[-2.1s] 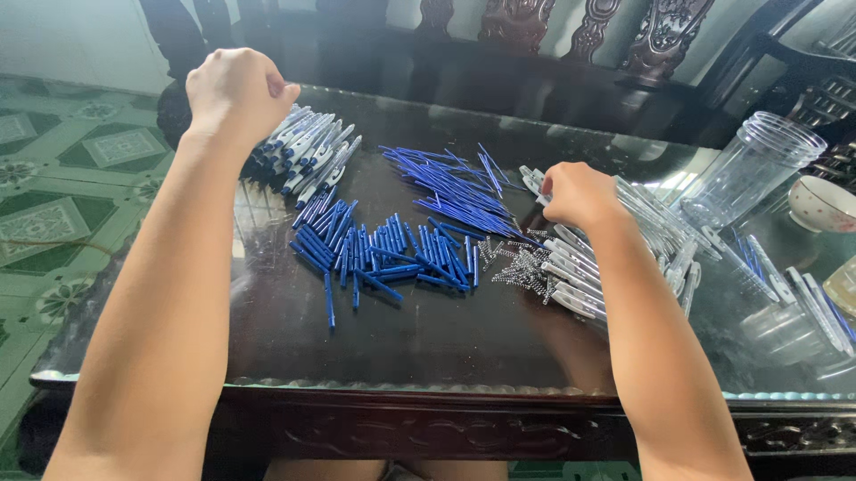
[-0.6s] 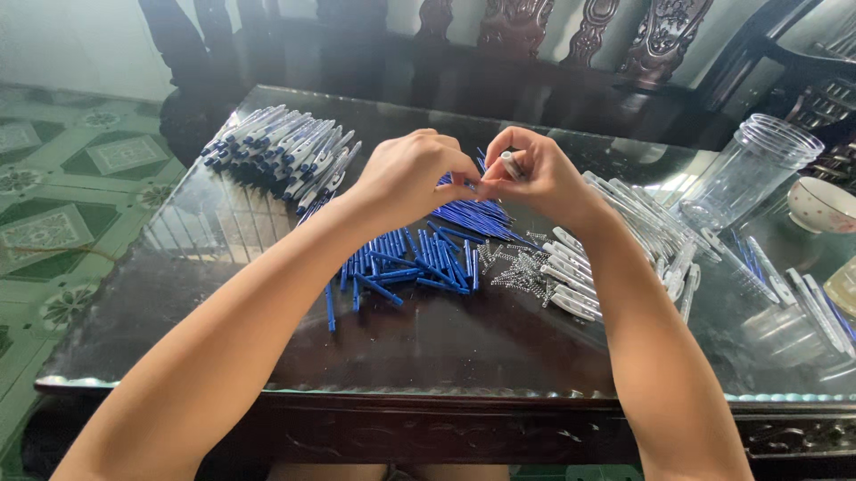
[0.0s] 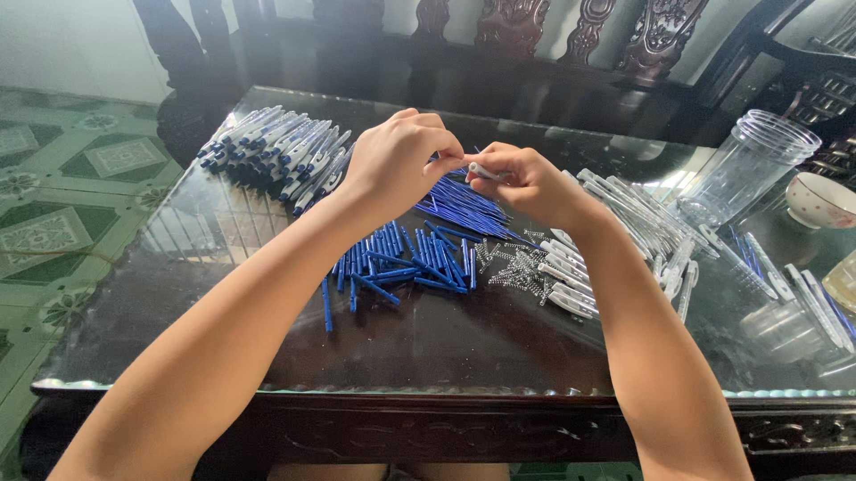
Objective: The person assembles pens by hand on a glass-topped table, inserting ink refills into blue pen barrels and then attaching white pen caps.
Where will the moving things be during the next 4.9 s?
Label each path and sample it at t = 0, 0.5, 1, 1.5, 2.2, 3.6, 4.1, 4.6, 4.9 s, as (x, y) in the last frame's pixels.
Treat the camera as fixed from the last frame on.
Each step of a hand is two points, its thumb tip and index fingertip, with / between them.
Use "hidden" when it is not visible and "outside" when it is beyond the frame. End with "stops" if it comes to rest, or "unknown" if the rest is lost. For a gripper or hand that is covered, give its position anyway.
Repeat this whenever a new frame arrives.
white pen cap: (487, 172) (489, 159) (504, 151) (507, 181) (498, 196) (513, 180) (513, 174) (502, 185) (492, 188)
left hand: (454, 161)/(456, 163) (454, 154)/(480, 127) (439, 207)/(419, 212) (417, 195)/(420, 199) (392, 180)/(407, 178) (471, 232)/(458, 225) (433, 188)/(468, 167) (426, 166)/(439, 131) (435, 163)/(435, 134)
right hand: (468, 188)/(454, 175) (472, 171)/(465, 164) (492, 154)/(478, 143) (493, 184)/(483, 181) (481, 209)/(469, 195) (502, 191)/(485, 181) (507, 187)/(486, 173) (499, 197)/(476, 188) (481, 203)/(462, 193)

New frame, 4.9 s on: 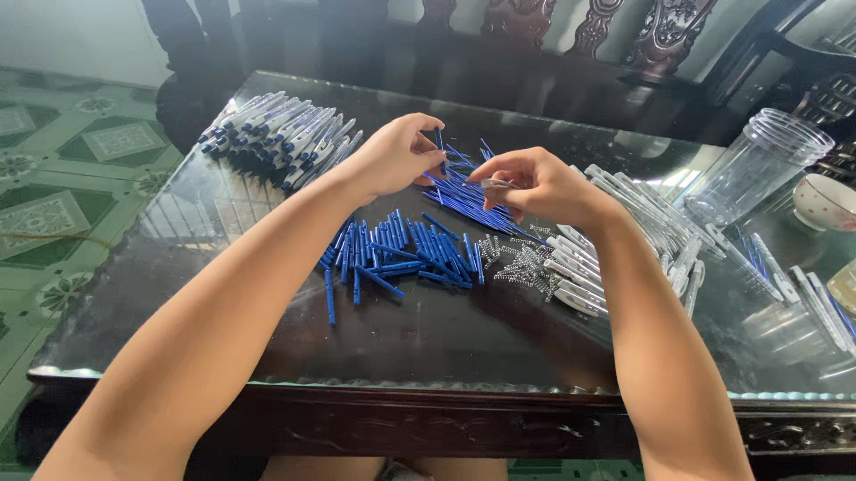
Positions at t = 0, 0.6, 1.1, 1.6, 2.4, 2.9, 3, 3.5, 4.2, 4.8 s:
white pen cap: (499, 183) (495, 179) (500, 169) (486, 179) (485, 172) (480, 173) (474, 172) (277, 100) hidden hidden
white pen cap: hidden hidden hidden hidden hidden hidden hidden hidden (555, 187) (553, 160)
blue pen barrel: (439, 139) (434, 137) (431, 149) (446, 152) (450, 166) (442, 168) (437, 166) hidden hidden hidden
blue ink refill: (445, 166) (452, 160) (467, 162) (461, 167) hidden hidden hidden hidden hidden hidden
left hand: (441, 156)/(441, 126) (441, 153)/(436, 128) (450, 162)/(448, 149) (465, 189)/(465, 159) (456, 174)/(448, 175) (463, 178)/(449, 177) (462, 170)/(440, 180) (282, 99)/(254, 107) (329, 100)/(316, 105) (355, 109)/(342, 117)
right hand: (487, 198)/(468, 187) (490, 194)/(467, 182) (485, 184)/(469, 166) (465, 196)/(461, 172) (474, 191)/(463, 168) (467, 192)/(458, 166) (461, 195)/(453, 167) (536, 179)/(540, 160) (570, 205)/(559, 206) (562, 179)/(556, 189)

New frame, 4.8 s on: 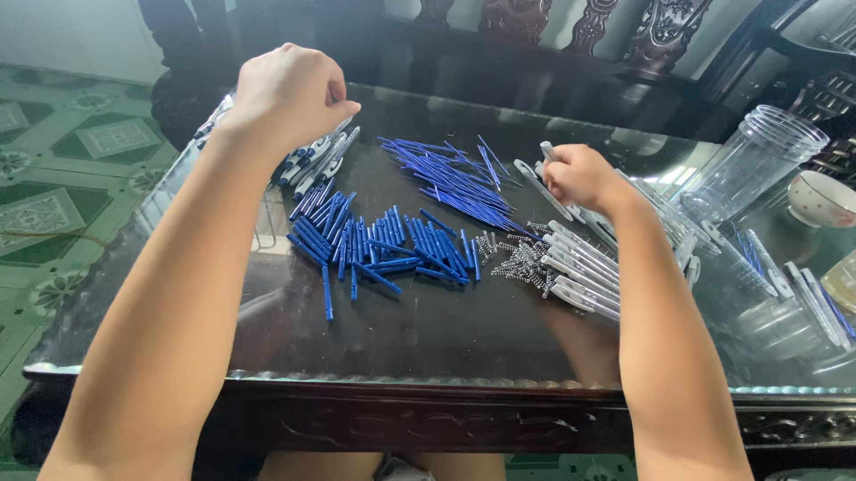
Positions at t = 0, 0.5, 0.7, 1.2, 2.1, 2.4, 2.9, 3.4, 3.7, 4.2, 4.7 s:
white pen cap: (550, 155) (538, 196) (530, 174) (495, 159) (480, 171) (509, 160) (525, 175) (508, 165) (525, 160) (518, 185) (520, 175)
left hand: (353, 104)/(339, 112) (370, 115)/(354, 119) (401, 133)/(385, 134) (472, 184)/(468, 182) (453, 160)/(440, 169) (470, 144)/(468, 153) (427, 185)/(428, 200) (481, 157)/(476, 158) (432, 218)/(435, 217) (431, 203)/(423, 203) (429, 173)/(435, 177)
right hand: (559, 174)/(553, 184) (525, 218)/(539, 224) (516, 197)/(522, 202) (475, 185)/(482, 188) (480, 179)/(468, 169) (493, 134)/(488, 165) (503, 121)/(496, 165) (471, 182)/(467, 180) (487, 176)/(485, 173) (487, 208)/(488, 205) (496, 192)/(492, 196)

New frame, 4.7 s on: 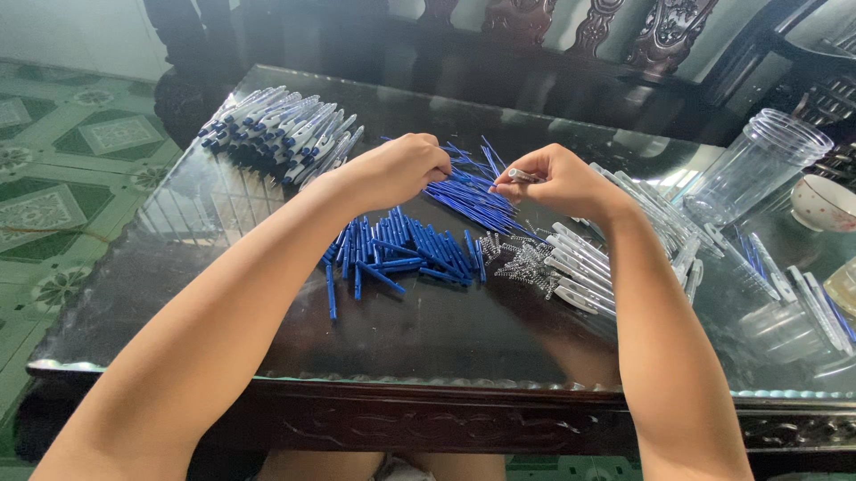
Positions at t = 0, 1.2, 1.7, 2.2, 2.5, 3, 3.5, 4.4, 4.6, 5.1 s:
white pen cap: (524, 176) (521, 166) (536, 154) (531, 159) (533, 157) (522, 162) (490, 161) (485, 157) (485, 159) (463, 140)
blue pen barrel: hidden (454, 175) (430, 146) (429, 148) (427, 147) (428, 145) (449, 158) (446, 149) (447, 151) hidden
left hand: (432, 174)/(438, 178) (456, 185)/(471, 182) (427, 152)/(443, 151) (426, 157)/(441, 155) (423, 153)/(440, 151) (425, 148)/(440, 147) (442, 165)/(458, 151) (445, 147)/(432, 144) (448, 150)/(432, 152) (411, 116)/(408, 133)
right hand: (500, 193)/(496, 197) (482, 193)/(481, 175) (524, 161)/(506, 147) (519, 175)/(503, 156) (519, 167)/(501, 151) (510, 175)/(498, 149) (476, 175)/(476, 154) (473, 169)/(468, 145) (475, 169)/(468, 146) (467, 168)/(476, 114)

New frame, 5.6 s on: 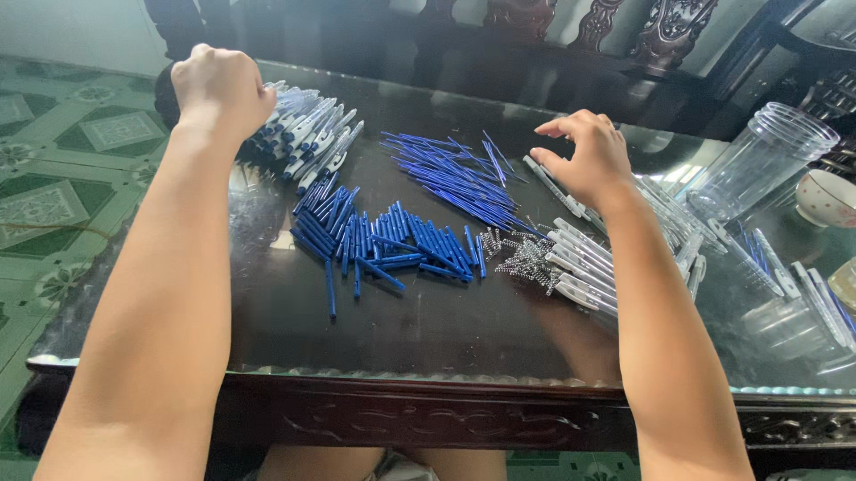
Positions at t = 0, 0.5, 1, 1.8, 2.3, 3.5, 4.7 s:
white pen cap: hidden (562, 181) (554, 173) (502, 140) (504, 123) (550, 116) (509, 154)
left hand: (271, 89)/(252, 106) (278, 73)/(263, 94) (294, 57)/(278, 81) (468, 171)/(463, 157) (472, 102)/(469, 107) (372, 157)/(362, 144) (379, 170)/(381, 168)
right hand: (535, 151)/(540, 135) (541, 196)/(550, 178) (557, 190)/(561, 196) (511, 175)/(506, 184) (520, 126)/(489, 151) (506, 125)/(532, 147) (506, 179)/(506, 184)

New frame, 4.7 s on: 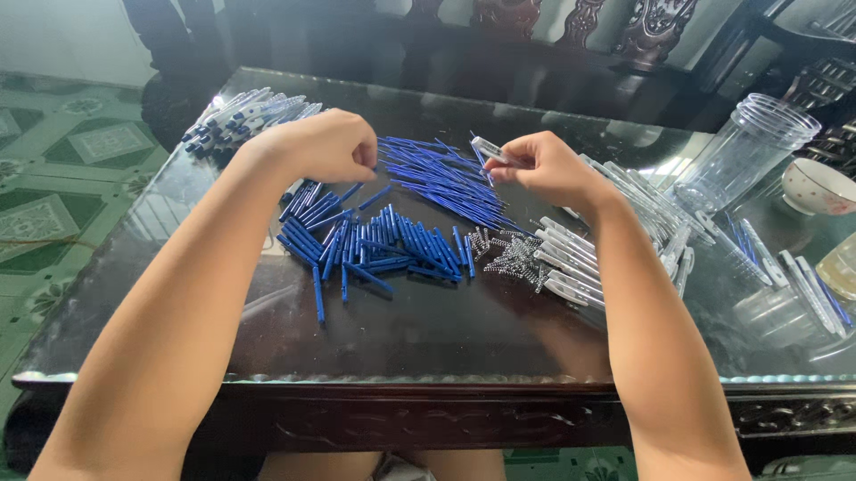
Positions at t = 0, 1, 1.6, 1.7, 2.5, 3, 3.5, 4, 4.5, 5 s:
white pen cap: (495, 154) (496, 151) (484, 153) (486, 142) (491, 145) (490, 148) (475, 156) (468, 157) (459, 159) (459, 158)
left hand: (366, 173)/(368, 171) (393, 174)/(400, 172) (413, 160)/(423, 163) (404, 151)/(414, 153) (385, 126)/(401, 139) (380, 123)/(398, 140) (403, 136)/(418, 149) (414, 162)/(443, 140) (420, 162)/(411, 164) (441, 163)/(428, 161)
right hand: (493, 178)/(493, 184) (493, 168)/(488, 171) (473, 172)/(468, 163) (485, 158)/(472, 153) (490, 155)/(481, 146) (487, 161)/(480, 146) (467, 172)/(461, 150) (455, 169)/(451, 147) (450, 174)/(443, 148) (447, 172)/(444, 145)

